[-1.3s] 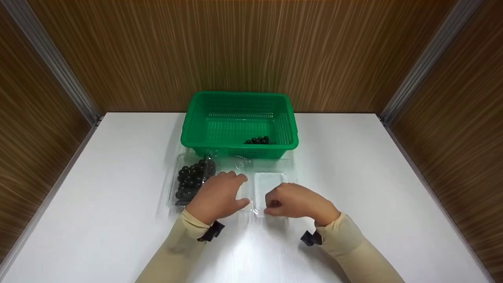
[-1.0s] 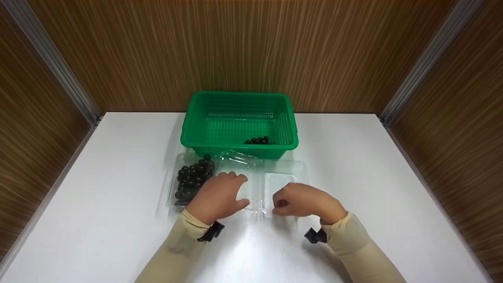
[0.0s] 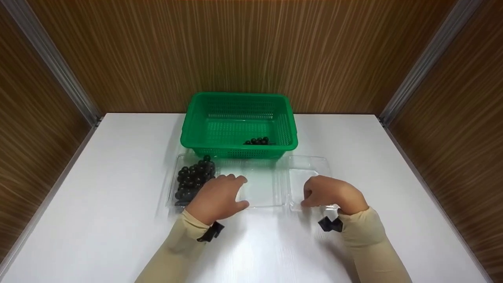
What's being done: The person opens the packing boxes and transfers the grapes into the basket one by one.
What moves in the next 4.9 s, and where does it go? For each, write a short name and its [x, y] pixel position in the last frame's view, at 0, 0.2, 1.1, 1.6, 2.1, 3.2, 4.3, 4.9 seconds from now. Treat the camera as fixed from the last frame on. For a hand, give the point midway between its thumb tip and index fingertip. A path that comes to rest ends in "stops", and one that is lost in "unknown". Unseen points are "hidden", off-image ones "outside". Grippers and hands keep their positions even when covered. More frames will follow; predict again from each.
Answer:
clear plastic clamshell box: [284, 183] [286, 181] [304, 180] stops
clear plastic clamshell box with dark grapes: [193, 182] [193, 182] [193, 182] [193, 182] [196, 182] [218, 184] [242, 187] [241, 187]
left hand: [251, 191] [251, 191] [237, 182] [228, 180] [212, 178] [234, 187] [254, 194] [244, 190]
right hand: [314, 202] [318, 199] [291, 179] [287, 178] [286, 179] [282, 185] [279, 189] [278, 191]

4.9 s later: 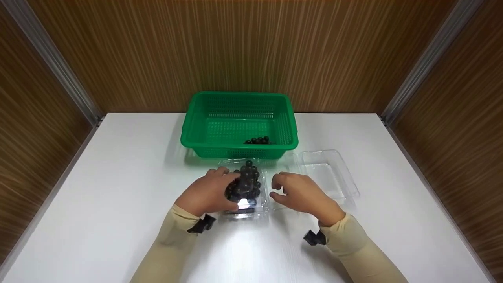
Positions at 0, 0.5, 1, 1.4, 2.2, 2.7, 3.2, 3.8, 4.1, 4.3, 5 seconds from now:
right hand: [278, 190] [277, 193] [275, 199] [271, 203] [268, 208] [268, 209] [269, 211] [270, 212] [270, 210] [273, 210] [270, 206]

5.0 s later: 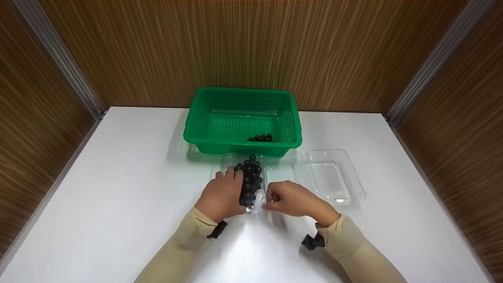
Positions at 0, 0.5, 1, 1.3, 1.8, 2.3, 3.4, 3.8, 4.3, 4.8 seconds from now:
left hand: [247, 188] [248, 190] [251, 190] [260, 189] [268, 193] [271, 192] [269, 193] [267, 191] [266, 188] [264, 182]

